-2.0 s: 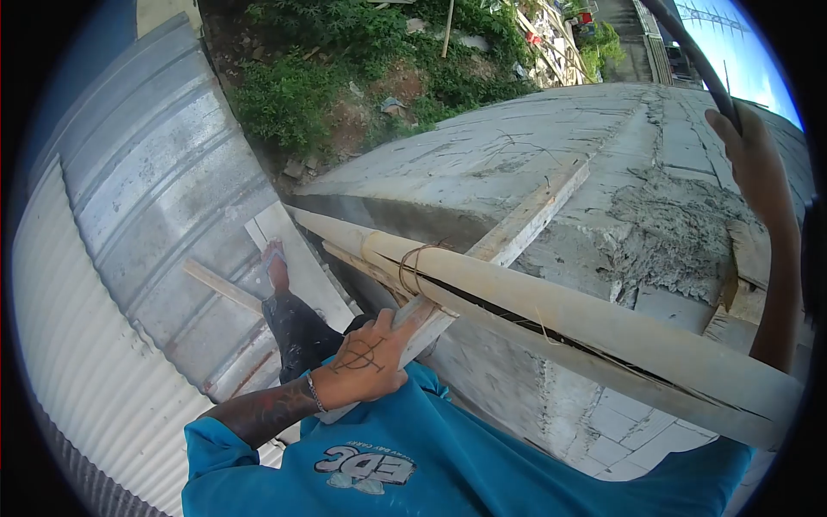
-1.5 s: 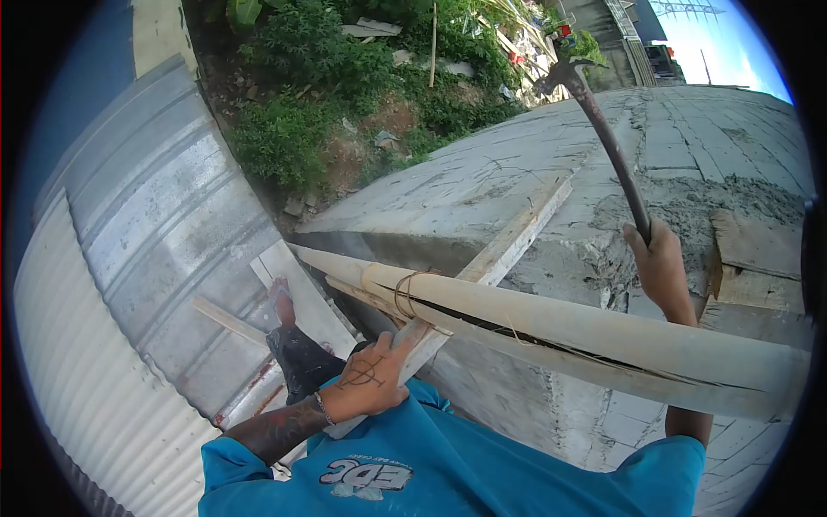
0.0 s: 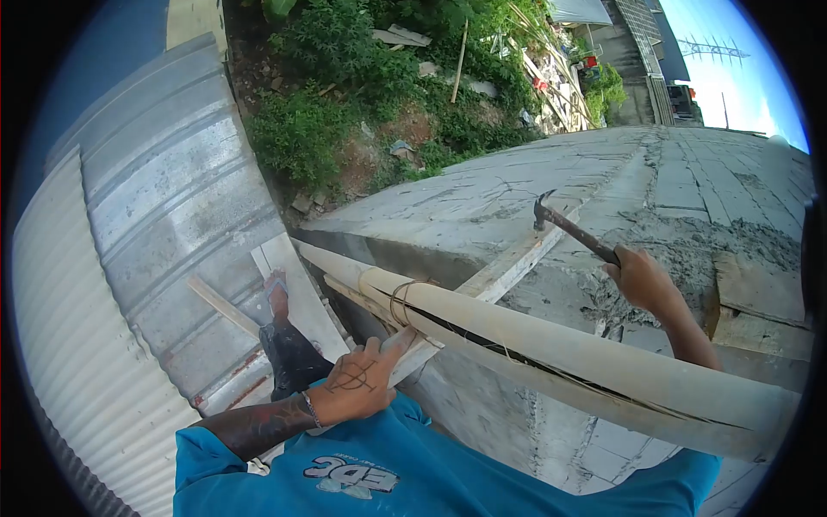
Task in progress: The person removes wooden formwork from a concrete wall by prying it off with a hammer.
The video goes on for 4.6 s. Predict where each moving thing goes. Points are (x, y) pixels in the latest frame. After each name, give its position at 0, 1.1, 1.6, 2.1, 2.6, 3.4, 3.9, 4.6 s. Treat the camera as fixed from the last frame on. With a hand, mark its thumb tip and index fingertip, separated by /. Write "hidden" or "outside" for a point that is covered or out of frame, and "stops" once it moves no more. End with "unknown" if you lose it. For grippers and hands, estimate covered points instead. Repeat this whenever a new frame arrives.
claw hammer: (578, 234) (546, 220) (674, 289) (631, 370) (627, 342) (616, 327) stops
left hand: (390, 392)/(403, 333) (387, 391)/(404, 332) (385, 396)/(386, 347) (388, 398)/(376, 369) (397, 398)/(384, 369) (515, 373)/(506, 331) (526, 294)/(526, 253) (520, 299)/(497, 270)
right hand: (615, 249)/(629, 247) (591, 276)/(606, 273) (637, 357)/(644, 359) (605, 373)/(606, 373) (602, 352)/(602, 362) (594, 350)/(602, 359) stops

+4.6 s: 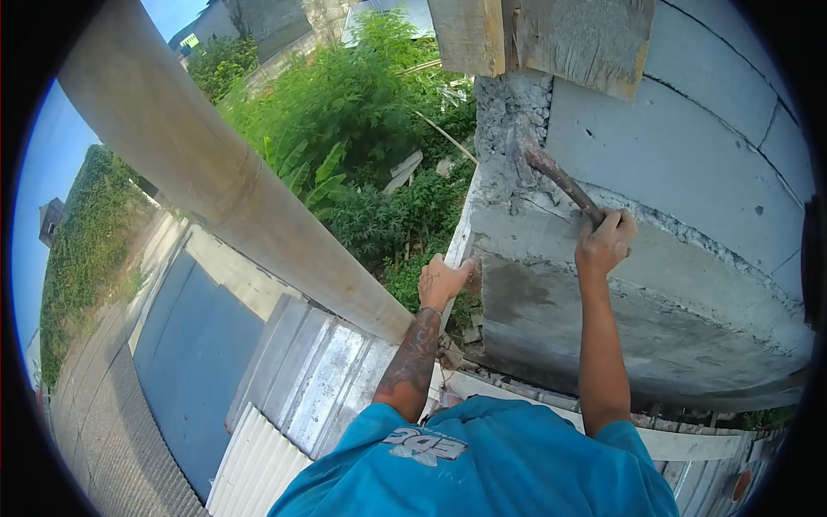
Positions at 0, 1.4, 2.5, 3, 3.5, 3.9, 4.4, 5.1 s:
claw hammer: (560, 178) (569, 177) (568, 173) (546, 191) (554, 191) (553, 197) (551, 198) (549, 193)
left hand: (470, 264)/(445, 265) (422, 384)/(399, 379) (391, 316)/(369, 293) (385, 322)/(362, 294) (381, 328)/(358, 307) (380, 335)/(353, 303) (394, 333)/(361, 307) (431, 389)/(409, 369)
right hand: (590, 219)/(605, 211) (591, 216)/(606, 210) (587, 214)/(604, 210) (577, 233)/(591, 211) stops

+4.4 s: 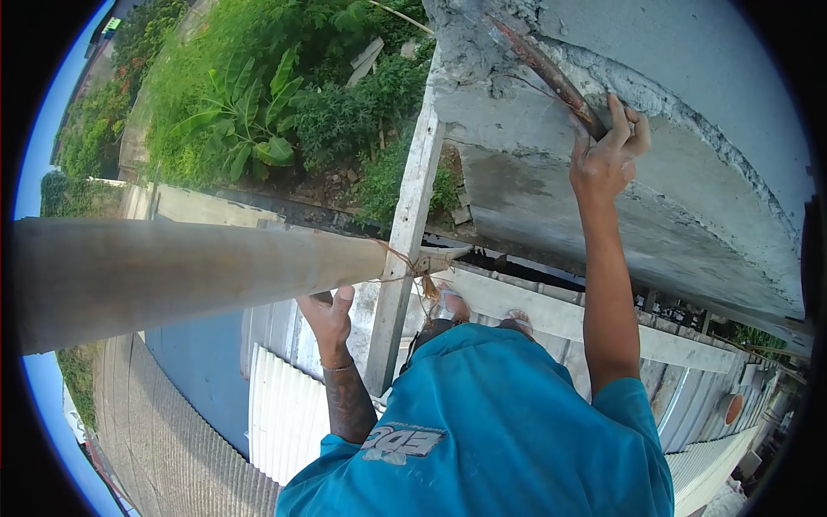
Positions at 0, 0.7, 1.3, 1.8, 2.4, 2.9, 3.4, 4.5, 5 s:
left hand: (350, 289)/(308, 253) (415, 331)/(387, 306) (409, 328)/(392, 309) (410, 326)/(393, 311) (410, 325)/(393, 310) (409, 325)/(393, 311) (408, 326)/(394, 315) (399, 323)/(389, 308) (398, 320)/(390, 305)
right hand: (580, 126)/(611, 96) (582, 126)/(611, 95) (584, 129)/(611, 96) (580, 124)/(610, 95) (576, 122)/(610, 95) (577, 125)/(610, 96) (576, 132)/(614, 99) (576, 143)/(622, 104) (577, 142)/(624, 106)

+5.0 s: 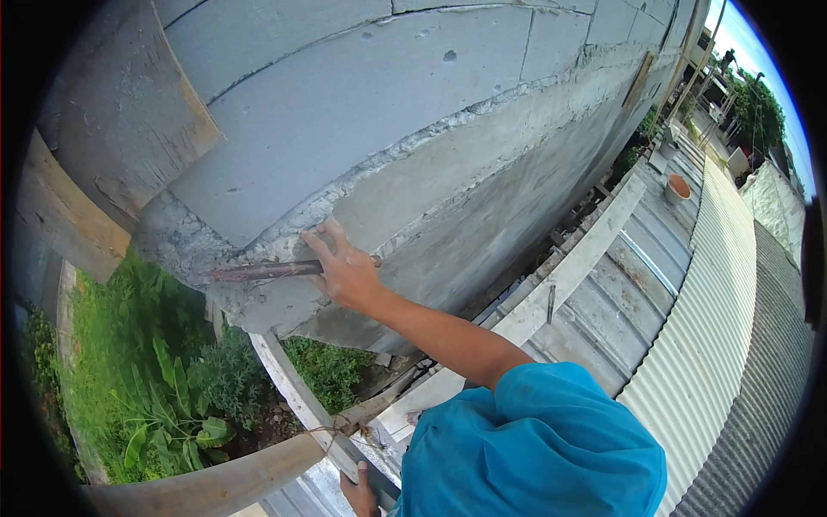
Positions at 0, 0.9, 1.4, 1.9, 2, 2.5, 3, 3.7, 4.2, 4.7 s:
claw hammer: (265, 271) (263, 271) (273, 265) (271, 258) (285, 254) (165, 393) (109, 406) (205, 379) (167, 313) (232, 270)
left hand: (360, 463)/(352, 460) (359, 453)/(351, 449) (359, 464)/(341, 456) (371, 467)/(326, 452) (371, 467)/(326, 451) (367, 471)/(331, 456) (367, 473)/(334, 454) (365, 472)/(331, 455) (362, 472)/(329, 460) (367, 471)/(335, 465)
right hand: (315, 278)/(308, 233) (313, 277)/(308, 234) (316, 272)/(307, 232) (315, 271)/(307, 245) (320, 273)/(319, 253) (166, 385)/(155, 372) (136, 398)/(129, 386) (195, 365)/(184, 356) (228, 320)/(217, 300) (254, 285)/(254, 264)

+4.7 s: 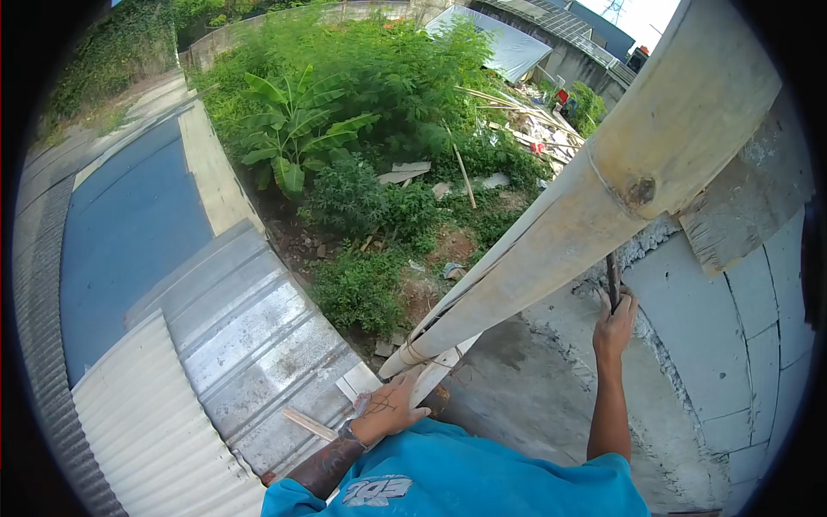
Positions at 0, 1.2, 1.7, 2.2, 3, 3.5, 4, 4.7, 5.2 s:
claw hammer: (612, 275) (582, 250) (611, 287) stops
right hand: (606, 296)/(618, 294) (593, 318)/(604, 308) (600, 303)/(615, 300) (598, 299)/(618, 288) (601, 303)/(618, 295) (593, 299)/(614, 297) (595, 301)/(616, 302) stops

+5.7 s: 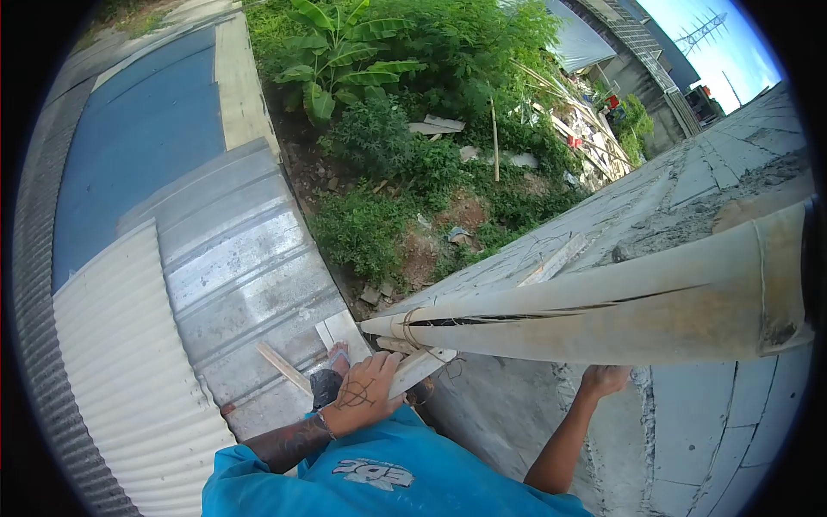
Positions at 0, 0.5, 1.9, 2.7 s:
claw hammer: (626, 321) (613, 311) (470, 509) (465, 494)
left hand: (402, 398)/(397, 357) (496, 356)/(471, 299) (631, 379)/(646, 357) (626, 375)/(634, 351)
right hand: (608, 346)/(619, 344) (608, 343)/(621, 354) (458, 508)/(445, 511) (457, 497)/(446, 502)

